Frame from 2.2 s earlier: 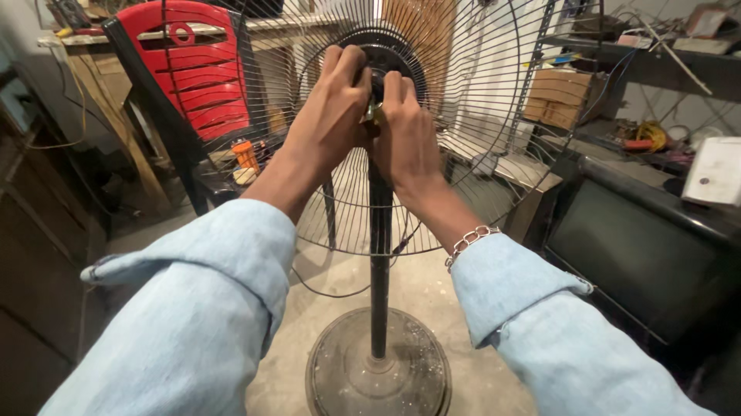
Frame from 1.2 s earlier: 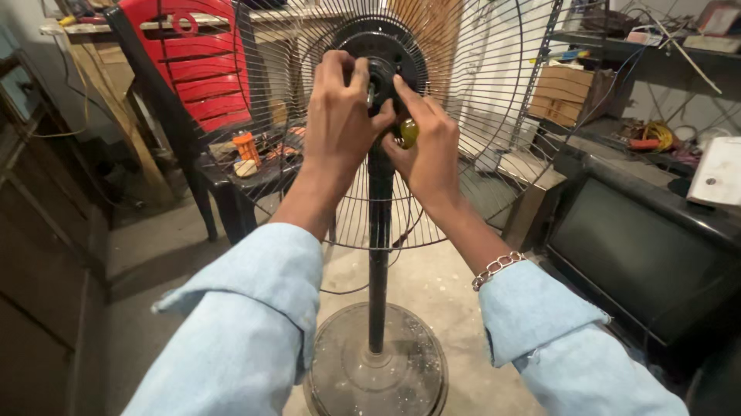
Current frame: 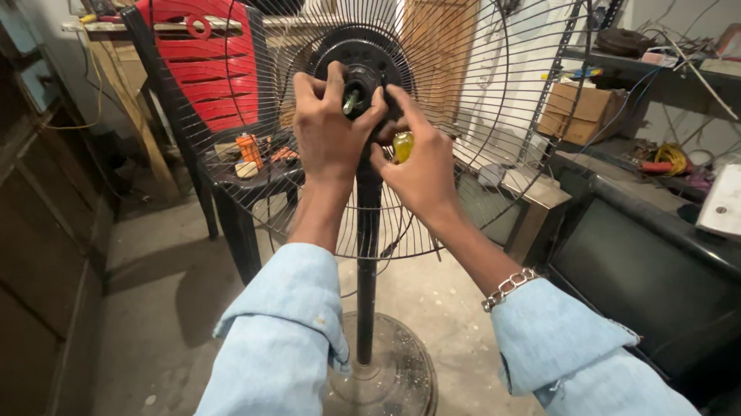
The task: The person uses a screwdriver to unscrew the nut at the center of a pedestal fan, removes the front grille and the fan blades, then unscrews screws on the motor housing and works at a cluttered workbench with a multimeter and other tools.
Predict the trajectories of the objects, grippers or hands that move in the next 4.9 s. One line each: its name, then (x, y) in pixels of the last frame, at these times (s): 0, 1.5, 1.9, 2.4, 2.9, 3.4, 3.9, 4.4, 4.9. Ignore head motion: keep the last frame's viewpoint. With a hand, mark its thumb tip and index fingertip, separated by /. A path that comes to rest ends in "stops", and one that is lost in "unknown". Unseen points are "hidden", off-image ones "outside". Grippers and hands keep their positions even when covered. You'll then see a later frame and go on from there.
yellow-handled screwdriver: (404, 150) (412, 142) (411, 137) (412, 135) (406, 143) (400, 151) (402, 146) (407, 102) (417, 140)
left hand: (378, 94)/(338, 66) (389, 94)/(335, 98) (376, 77)/(348, 119) (370, 83)/(326, 108) (364, 111)/(334, 75) (371, 111)/(335, 78) (383, 106)/(339, 85) (381, 71)/(354, 102) (373, 115)/(350, 75)
right hand: (375, 151)/(391, 88) (379, 135)/(379, 104) (380, 130)/(380, 100) (388, 124)/(385, 94) (383, 131)/(386, 98) (380, 142)/(386, 101) (383, 144)/(382, 89) (388, 103)/(369, 64) (387, 137)/(385, 92)

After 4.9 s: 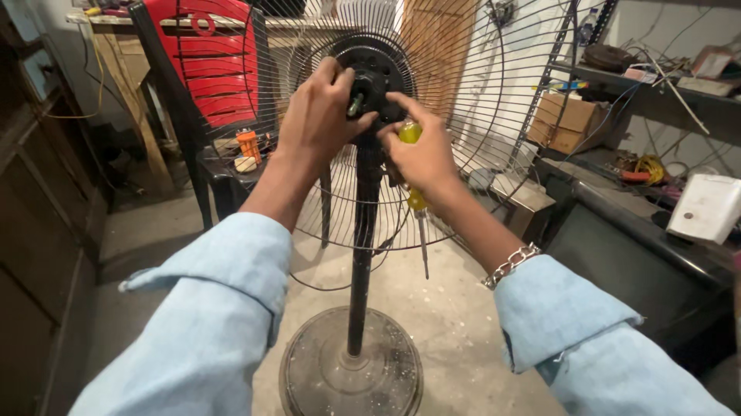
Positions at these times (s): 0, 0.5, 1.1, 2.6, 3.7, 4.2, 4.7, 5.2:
yellow-handled screwdriver: (411, 141) (403, 151) (395, 149) (404, 131) (401, 134) (396, 134) (388, 108) (413, 117)
left hand: (370, 116)/(350, 77) (380, 100)/(339, 78) (380, 107)/(344, 96) (358, 124)/(356, 78) (376, 119)/(336, 94) (377, 105)/(339, 96) (371, 85)/(355, 103) (370, 117)/(376, 71)
right hand: (384, 137)/(383, 95) (382, 150)/(388, 99) (375, 141)/(383, 86) (387, 125)/(382, 87) (388, 129)/(385, 87) (381, 134)/(376, 90) (384, 116)/(369, 75) (394, 117)/(384, 74)

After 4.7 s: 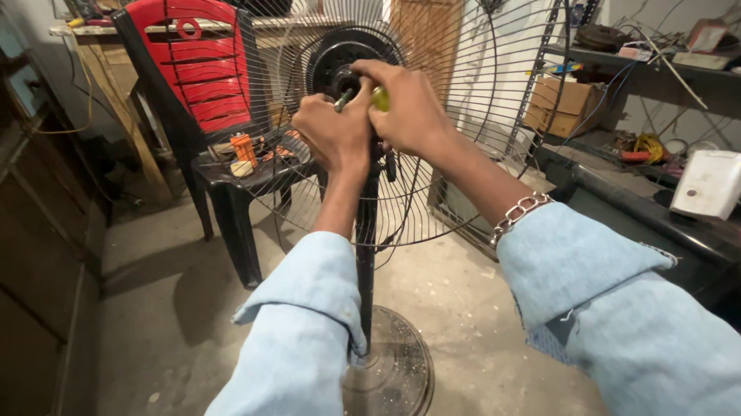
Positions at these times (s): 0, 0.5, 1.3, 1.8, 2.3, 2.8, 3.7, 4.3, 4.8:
yellow-handled screwdriver: (382, 103) (408, 111) (393, 126) (400, 119) (399, 123) (392, 125) (397, 121) (404, 119) (428, 118)
black plastic ring nut: (347, 87) (364, 91) (349, 90) (351, 97) (361, 92) (346, 92) (350, 95) (357, 94) (362, 90)
left hand: (364, 80)/(349, 100) (365, 113)/(368, 65) (366, 85)/(338, 92) (369, 110)/(336, 64) (354, 121)/(356, 64) (360, 76)/(335, 106) (359, 113)/(339, 68) (374, 113)/(335, 66) (361, 110)/(353, 70)
right hand: (379, 111)/(361, 70) (390, 112)/(376, 68) (378, 125)/(367, 67) (383, 124)/(372, 70) (386, 129)/(374, 74) (377, 123)/(368, 66) (385, 119)/(367, 68) (391, 119)/(379, 70) (413, 116)/(397, 67)

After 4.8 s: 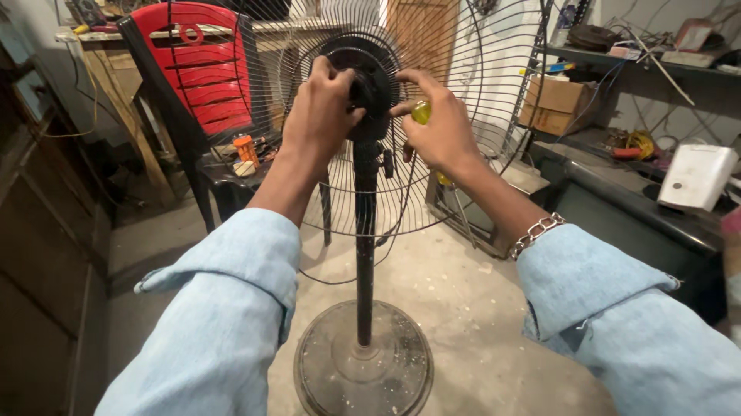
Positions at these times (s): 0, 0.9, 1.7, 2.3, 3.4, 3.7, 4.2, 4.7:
yellow-handled screwdriver: (423, 117) (405, 122) (393, 120) (397, 124) (397, 126) (392, 129) stops
left hand: (359, 110)/(351, 72) (364, 100)/(336, 87) (355, 109)/(339, 87) (365, 128)/(342, 74) (374, 114)/(342, 73) (366, 79)/(339, 100) (362, 118)/(341, 78) (350, 77)/(332, 108)
right hand: (409, 115)/(393, 68) (393, 127)/(382, 84) (381, 121)/(373, 85) (382, 119)/(378, 79) (387, 135)/(384, 96) (378, 126)/(374, 79) (378, 129)/(376, 82) (361, 112)/(370, 87)

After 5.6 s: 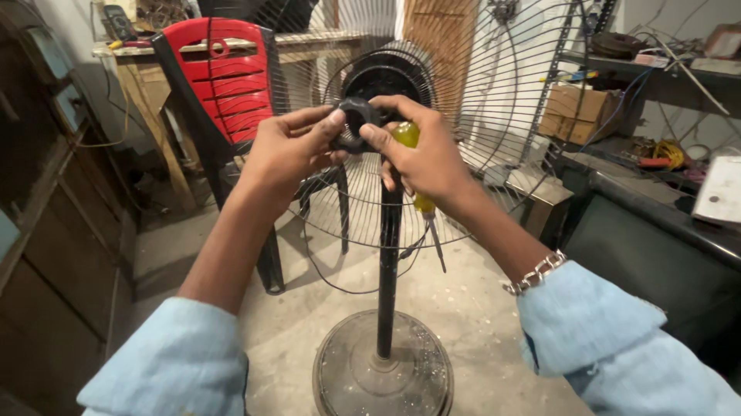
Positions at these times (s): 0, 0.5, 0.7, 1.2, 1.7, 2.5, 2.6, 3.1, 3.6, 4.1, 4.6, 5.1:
yellow-handled screwdriver: (413, 162) (343, 204) (316, 223) (318, 230) (491, 36) (477, 32) (477, 8) (397, 60) (327, 146) (334, 225) (327, 248) (321, 248)
black plastic ring nut: (353, 125) (301, 185) (274, 204) (279, 123) outside (506, 16) (489, 30) (422, 60) (349, 142) (346, 209) (321, 207) (326, 213)
left hand: (335, 117)/(339, 112) (284, 182)/(285, 179) (254, 200)/(258, 205) (278, 147)/(313, 206) outside/(501, 44) (524, 3)/outside (508, 7)/(477, 1) (420, 58)/(389, 67) (343, 141)/(324, 155) (347, 221)/(330, 234) (336, 245)/(322, 258) (330, 246)/(316, 259)
right hand: (362, 131)/(364, 108) (305, 213)/(299, 164) (270, 228)/(270, 180) (282, 129)/(297, 130) outside (515, 1)/(502, 22) (495, 15)/(488, 31) (423, 55)/(421, 56) (354, 142)/(350, 139) (344, 217)/(346, 203) (312, 225)/(308, 204) (318, 229)/(312, 210)

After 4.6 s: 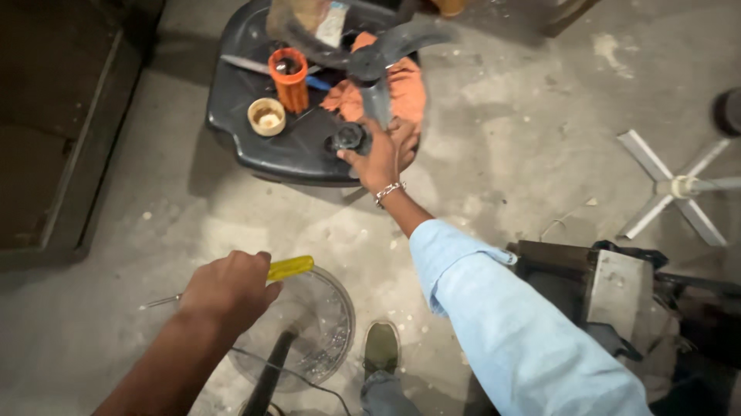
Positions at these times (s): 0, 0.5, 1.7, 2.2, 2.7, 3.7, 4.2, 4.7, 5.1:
yellow-handled screwdriver: (273, 272) (272, 261) outside outside outside outside outside outside outside
left hand: (279, 284)/(260, 277) (277, 274)/(259, 267) outside outside outside outside (58, 280)/(91, 233) (69, 246)/(97, 237) (47, 255)/(74, 241)
right hand: (340, 158)/(359, 124) (347, 163)/(361, 132) outside/(132, 414) outside outside outside outside outside outside

